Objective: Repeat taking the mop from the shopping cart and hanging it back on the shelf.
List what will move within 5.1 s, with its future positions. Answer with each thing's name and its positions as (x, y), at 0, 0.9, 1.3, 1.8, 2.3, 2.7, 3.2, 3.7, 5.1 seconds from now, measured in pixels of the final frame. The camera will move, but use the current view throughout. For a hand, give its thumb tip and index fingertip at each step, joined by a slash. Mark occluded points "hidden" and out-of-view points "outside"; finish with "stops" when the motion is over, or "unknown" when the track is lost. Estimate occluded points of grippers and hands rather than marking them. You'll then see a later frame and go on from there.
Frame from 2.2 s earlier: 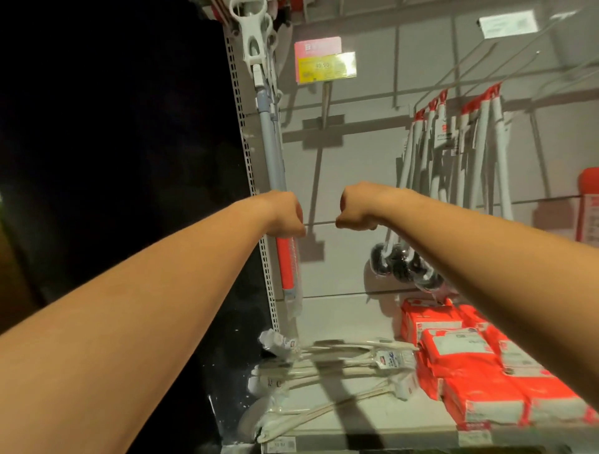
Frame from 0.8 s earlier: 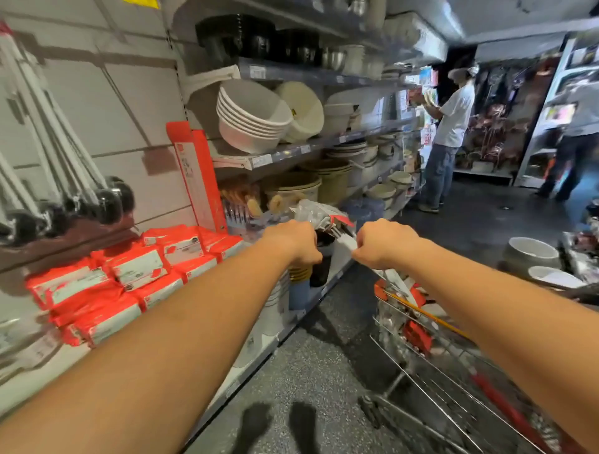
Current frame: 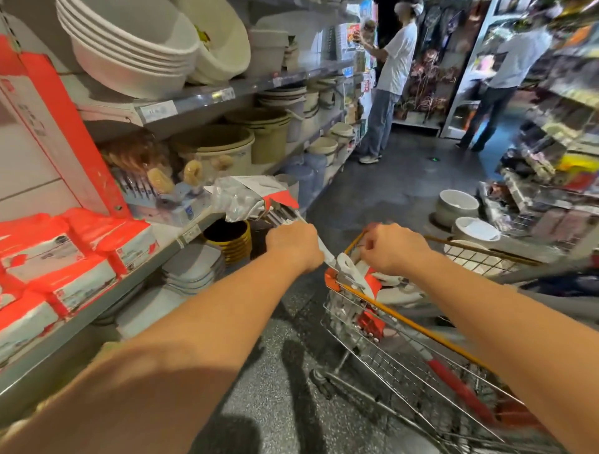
sponge mop with white Y-shaped neck: (379, 304) (379, 304) (381, 286) (378, 294) (381, 291) (388, 254) (395, 194) (334, 159) hidden
left hand: (318, 247)/(308, 239) (340, 248)/(325, 251) (345, 258)/(322, 263) (345, 259)/(332, 262) (342, 261)/(340, 259) (335, 217)/(337, 218) (304, 157)/(313, 146) (124, 111)/(150, 83) unknown
right hand: (362, 246)/(368, 250) (356, 244)/(354, 246) (343, 256)/(339, 246) (342, 260)/(339, 267) (345, 258)/(345, 267) (340, 211)/(336, 221) (322, 136)/(324, 156) (172, 49)/(185, 102) unknown

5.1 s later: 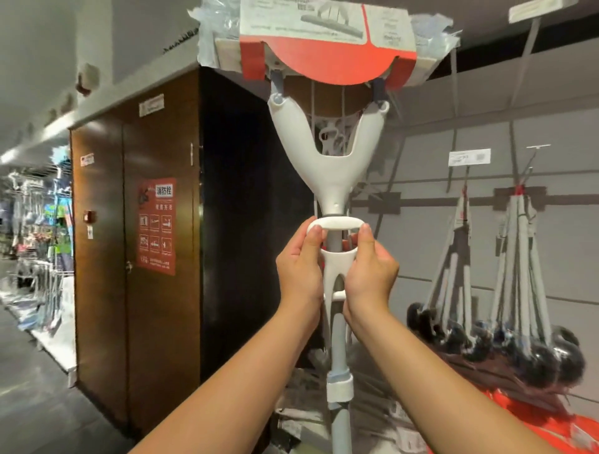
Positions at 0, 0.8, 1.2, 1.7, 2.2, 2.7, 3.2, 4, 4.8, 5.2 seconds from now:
sponge mop with white Y-shaped neck: (337, 328) (319, 239) (281, 211) (284, 196) (304, 184) (311, 176) (321, 181) (320, 196) (315, 205) (315, 205)
left hand: (319, 225)/(334, 221) (306, 162)/(314, 159) (274, 151)/(278, 146) (279, 143)/(283, 139) (294, 136)/(296, 132) (304, 130)/(308, 127) (316, 140)/(318, 141) (317, 163)/(320, 158) (312, 235)/(314, 231) (313, 268)/(316, 265)
right hand: (365, 225)/(345, 240) (336, 162)/(323, 177) (297, 152)/(290, 165) (301, 142)/(293, 152) (312, 133)/(307, 142) (322, 129)/(318, 137) (333, 138)/(327, 147) (327, 163)/(324, 167) (322, 236)/(328, 237) (330, 270)/(337, 273)

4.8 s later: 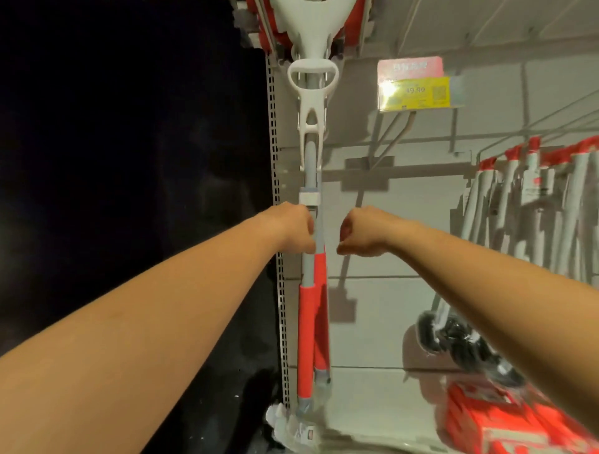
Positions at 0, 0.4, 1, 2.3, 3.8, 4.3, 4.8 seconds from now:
left hand: (315, 245)/(310, 234) (371, 339)/(360, 322) outside unknown
right hand: (337, 246)/(343, 245) (423, 337)/(434, 339) unknown

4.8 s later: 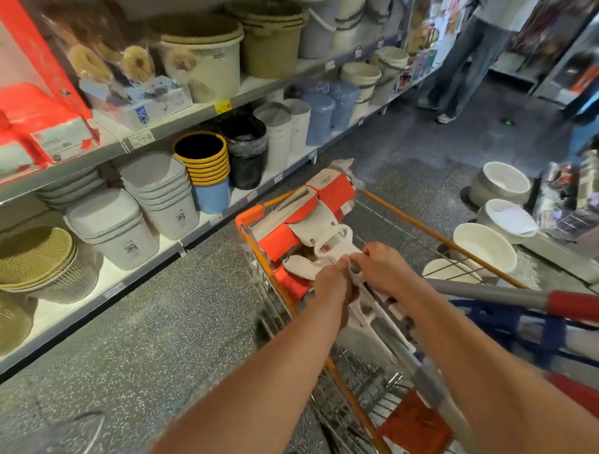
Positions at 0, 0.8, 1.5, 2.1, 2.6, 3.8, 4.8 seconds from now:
sponge mop with rounded white neck: (382, 309) (308, 300) hidden hidden hidden hidden hidden
left hand: (345, 256)/(354, 270) (276, 160)/(288, 186) outside unknown
right hand: (354, 253)/(359, 262) (285, 158)/(296, 191) unknown

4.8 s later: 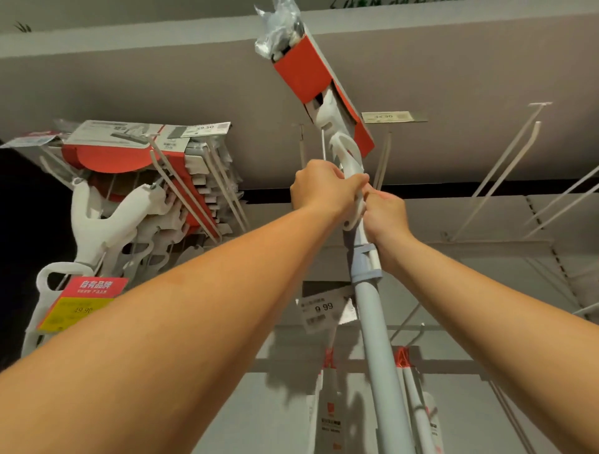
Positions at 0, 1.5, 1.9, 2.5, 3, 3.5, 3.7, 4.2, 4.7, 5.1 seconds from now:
sponge mop with rounded white neck: (363, 253) hidden (353, 331) (354, 340) stops

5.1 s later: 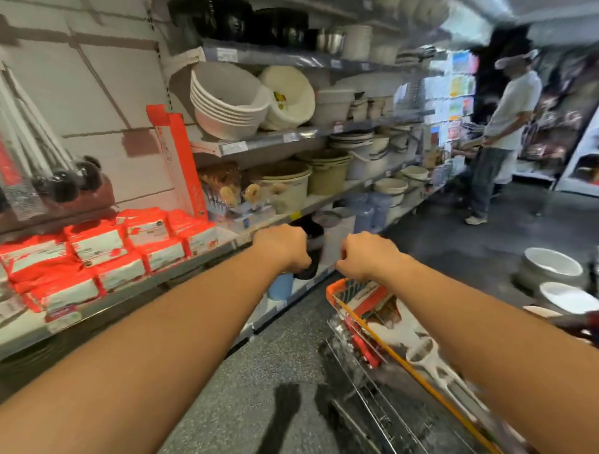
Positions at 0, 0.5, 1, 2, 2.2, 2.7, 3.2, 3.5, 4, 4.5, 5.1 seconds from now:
sponge mop with white Y-shaped neck: (463, 393) (463, 393) (463, 393) (469, 407) (471, 405) (477, 388) (399, 377) (252, 373) (49, 349) (73, 224) outside
left hand: (305, 256)/(295, 255) (459, 277)/(453, 271) (438, 293)/(431, 289) (415, 356)/(412, 362) (417, 353)/(415, 361) (432, 331)/(427, 333) (368, 294)/(366, 294) (246, 276)/(244, 276) (44, 247)/(39, 243) outside outside
right hand: (339, 260)/(348, 262) (494, 289)/(503, 295) (452, 305)/(459, 310) (426, 341)/(428, 356) (430, 341)/(432, 359) (435, 313)/(437, 331) (379, 276)/(379, 302) (261, 256)/(257, 281) (51, 219)/(51, 243) (5, 108)/outside outside

